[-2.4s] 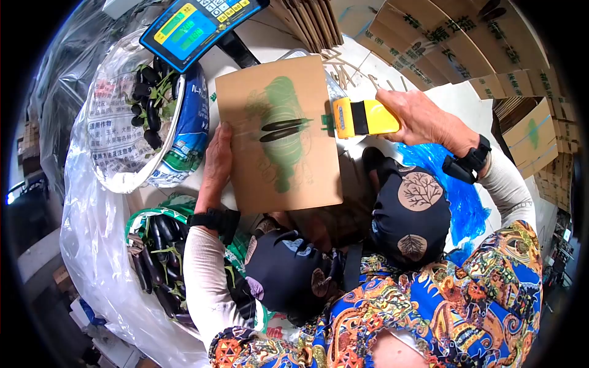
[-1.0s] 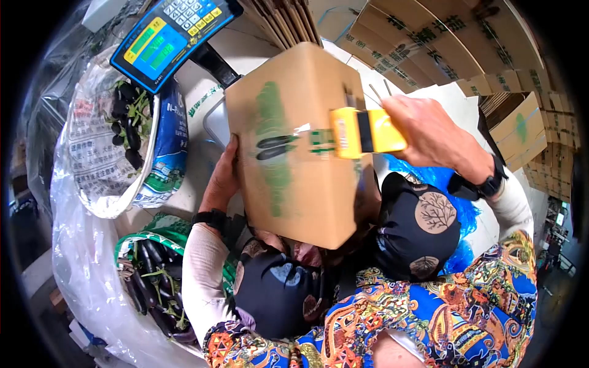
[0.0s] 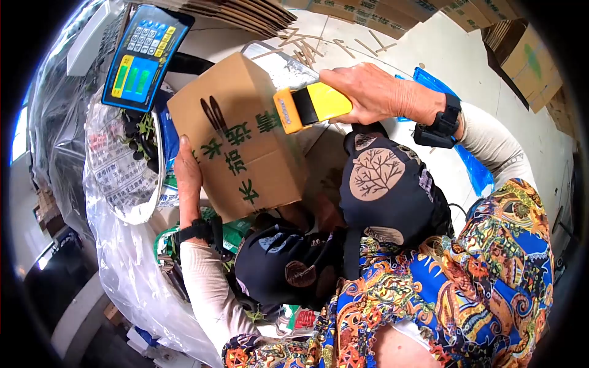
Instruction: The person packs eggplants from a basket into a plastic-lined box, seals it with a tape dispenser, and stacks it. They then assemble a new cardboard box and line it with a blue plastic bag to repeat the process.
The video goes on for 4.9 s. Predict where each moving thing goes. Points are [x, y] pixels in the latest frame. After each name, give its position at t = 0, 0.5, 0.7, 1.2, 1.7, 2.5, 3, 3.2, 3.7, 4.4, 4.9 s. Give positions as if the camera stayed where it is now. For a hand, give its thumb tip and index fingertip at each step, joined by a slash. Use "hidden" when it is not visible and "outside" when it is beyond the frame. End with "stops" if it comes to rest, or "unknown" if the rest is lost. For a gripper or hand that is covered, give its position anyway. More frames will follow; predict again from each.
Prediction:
packed cardboard box with printed tape: [237, 136] [234, 142] [235, 142] [236, 142] [294, 120] [292, 156] [288, 122] [294, 120] [308, 113] stops
yellow tape dispenser: [311, 105] [378, 99] [366, 101] [304, 102] [360, 44] [268, 91] [354, 60] [347, 61] [234, 102] [232, 133] [224, 148]
left hand: [183, 138]/[196, 137] [181, 140]/[196, 145] [180, 141]/[198, 146] [179, 139]/[200, 138] [276, 116]/[245, 82] [244, 197]/[254, 189] [185, 132]/[187, 120] [194, 140]/[202, 126] [159, 170]/[191, 132] [198, 158]/[208, 146] [198, 160]/[208, 157]
right hand: [336, 112]/[332, 86] [387, 110]/[388, 89] [385, 109]/[380, 93] [326, 104]/[326, 96] [367, 12]/[350, 23] [255, 76]/[262, 85] [360, 36]/[345, 43] [349, 45]/[336, 47] [262, 151]/[241, 85] [260, 161]/[230, 110] [257, 167]/[229, 127]

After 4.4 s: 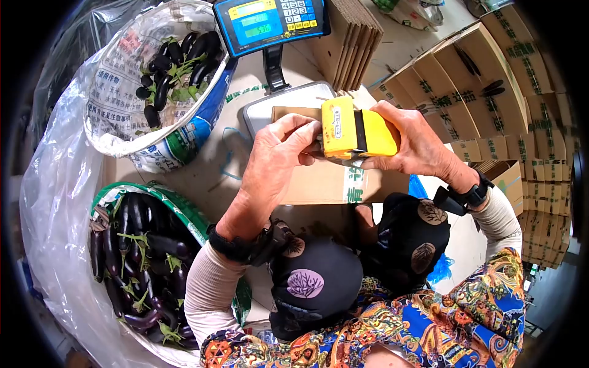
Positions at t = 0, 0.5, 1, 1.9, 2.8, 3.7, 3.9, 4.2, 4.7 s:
yellow tape dispenser: [357, 132] [334, 137] [342, 142] [332, 148] [334, 147] [329, 148] [328, 145] [339, 155] [425, 170]
left hand: [312, 126]/[323, 125] [294, 128]/[301, 134] [209, 148]/[215, 150] [255, 154]/[257, 155] [266, 159]/[262, 156] [286, 117]/[276, 105] [300, 115]/[275, 101] [296, 115]/[274, 101] [278, 115]/[258, 100]
right hand: [365, 166]/[368, 117] [353, 170]/[359, 126] [363, 165]/[366, 126] [348, 167]/[346, 132] [342, 167]/[340, 133] [352, 166]/[349, 133] [351, 165]/[350, 129] [368, 165]/[369, 139] [432, 186]/[437, 160]

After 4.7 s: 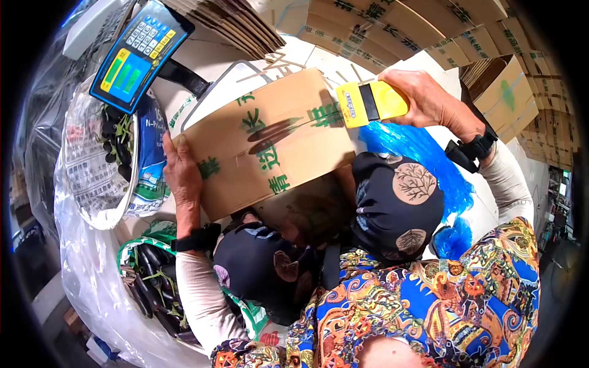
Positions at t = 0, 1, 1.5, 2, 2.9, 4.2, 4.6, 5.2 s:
packed cardboard box with printed tape: [265, 143] [245, 156] [247, 156] [251, 155] [280, 156] hidden hidden hidden
yellow tape dispenser: [371, 102] [339, 131] [381, 130] [339, 120] [359, 82] stops
left hand: [181, 137]/[167, 130] [155, 150]/[163, 149] [157, 150]/[165, 147] [159, 148]/[169, 148] [187, 176]/[208, 162] unknown
right hand: [390, 119]/[381, 83] [354, 144]/[349, 112] [394, 140]/[394, 120] [320, 136]/[318, 126] [352, 110]/[327, 101] unknown

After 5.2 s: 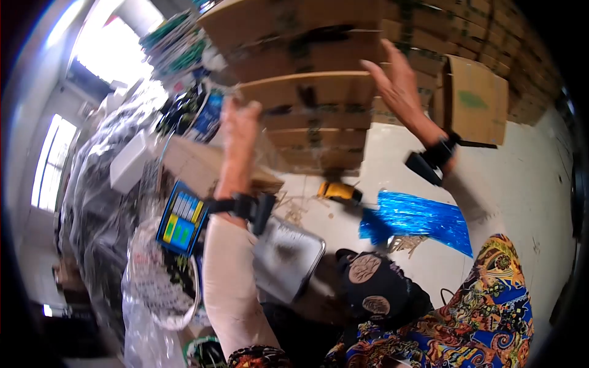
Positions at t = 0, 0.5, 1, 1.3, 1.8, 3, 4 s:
plain folding cardboard box: hidden [214, 165] [213, 175] [221, 198] [262, 185] [243, 300] [260, 306]
left hand: [255, 104]/[241, 95] [270, 300]/[279, 284] [244, 326]/[247, 310] [250, 332]/[253, 314] [263, 336]/[258, 318] [172, 268]/[158, 268] [215, 329]/[209, 329]
right hand: [367, 62]/[383, 37] [241, 180]/[240, 165] [238, 175]/[241, 173] [265, 232]/[261, 190] [298, 185]/[302, 179] [262, 315]/[266, 295] [225, 260]/[233, 248]

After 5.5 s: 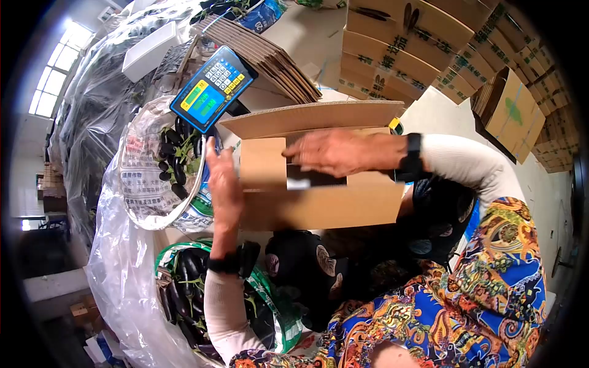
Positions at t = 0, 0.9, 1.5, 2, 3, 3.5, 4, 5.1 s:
yellow tape dispenser: [396, 125] [396, 125] [396, 125] [396, 125] [396, 125] [396, 125] [403, 135] [337, 127]
plain folding cardboard box: [315, 167] [318, 165] [314, 158] [315, 156] [315, 169] [309, 183] [319, 207] [324, 172]
left hand: [228, 154]/[219, 140] [242, 142]/[245, 132] [239, 225]/[245, 217] [150, 274]/[158, 275] [242, 153]/[238, 145] [236, 160]/[235, 153] [238, 168]/[233, 162] [241, 160]/[236, 150]
right hand: [305, 172]/[294, 161] [339, 175]/[324, 143] [333, 161]/[317, 138] [335, 162]/[318, 139] [357, 119]/[346, 108] [382, 93]/[371, 99] [406, 142]/[416, 130] [352, 173]/[332, 116]

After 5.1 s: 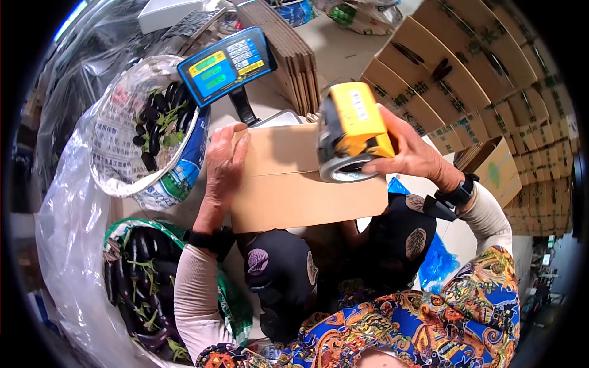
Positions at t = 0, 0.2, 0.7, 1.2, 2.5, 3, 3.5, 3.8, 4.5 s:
yellow tape dispenser: [354, 132] [351, 134] [350, 142] [336, 146] [312, 151] [312, 154] stops
plain folding cardboard box: [306, 177] [309, 176] [310, 174] [310, 174] [310, 174] [310, 174] [307, 175] [311, 174] [320, 177]
left hand: [246, 138]/[243, 128] [262, 146]/[250, 121] [238, 151]/[240, 145] [259, 154]/[278, 150] [175, 178]/[183, 182] [199, 180]/[207, 183] [228, 180]/[231, 183] [239, 179]/[239, 180] [248, 171]/[251, 161]
right hand: [364, 170]/[355, 121] [361, 172]/[355, 122] [359, 181]/[352, 130] [353, 182]/[342, 131] [344, 178]/[336, 135] [341, 176]/[338, 137] [335, 175]/[333, 136] [337, 175]/[330, 135] [342, 175]/[334, 136]

